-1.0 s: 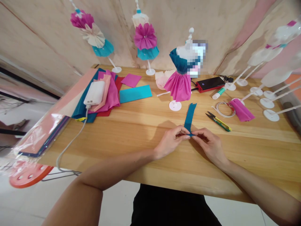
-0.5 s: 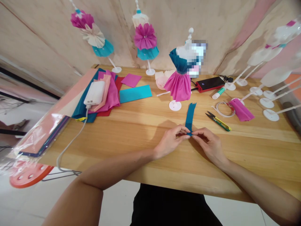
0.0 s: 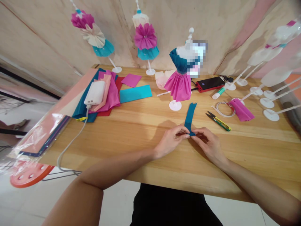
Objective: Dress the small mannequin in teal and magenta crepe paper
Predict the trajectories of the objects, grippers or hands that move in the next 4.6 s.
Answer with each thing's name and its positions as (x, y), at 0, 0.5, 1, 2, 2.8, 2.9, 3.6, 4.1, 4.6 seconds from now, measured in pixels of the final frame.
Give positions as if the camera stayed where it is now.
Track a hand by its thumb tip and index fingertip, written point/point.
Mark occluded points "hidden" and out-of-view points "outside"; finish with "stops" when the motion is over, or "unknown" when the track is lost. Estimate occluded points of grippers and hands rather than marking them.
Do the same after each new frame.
right hand: (194, 137)/(192, 133) (193, 137)/(194, 136) (193, 138)/(194, 137) (193, 137)/(196, 138) (193, 138)/(195, 133) (193, 139)/(193, 135) stops

